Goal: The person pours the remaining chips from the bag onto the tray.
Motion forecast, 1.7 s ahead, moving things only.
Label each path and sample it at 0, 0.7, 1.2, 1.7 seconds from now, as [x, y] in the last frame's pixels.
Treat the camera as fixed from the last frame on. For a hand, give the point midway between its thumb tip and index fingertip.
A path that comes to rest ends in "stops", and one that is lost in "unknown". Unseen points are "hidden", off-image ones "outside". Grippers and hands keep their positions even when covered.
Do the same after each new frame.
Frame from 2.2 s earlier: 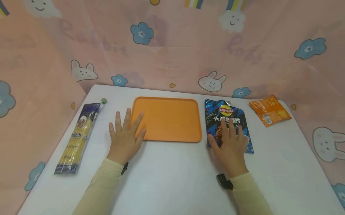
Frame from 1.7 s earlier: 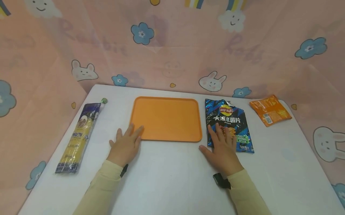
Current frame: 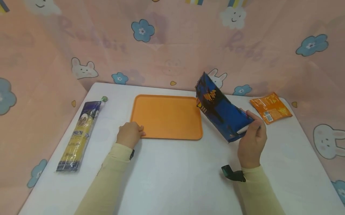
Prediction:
blue Lay's chip bag: [222, 110] [174, 82] [156, 97] [159, 85]
right hand: [255, 113] [216, 75] [184, 84] [190, 78]

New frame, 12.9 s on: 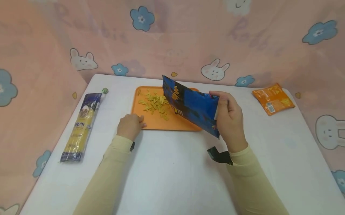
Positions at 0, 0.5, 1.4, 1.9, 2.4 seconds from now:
blue Lay's chip bag: [191, 106] [201, 104] [250, 107] [245, 121] [245, 122]
right hand: [221, 92] [236, 91] [265, 110] [227, 132] unknown

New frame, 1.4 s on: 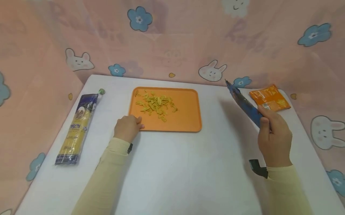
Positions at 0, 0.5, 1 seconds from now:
blue Lay's chip bag: [248, 108] [242, 122] [242, 123]
right hand: [262, 111] [225, 133] unknown

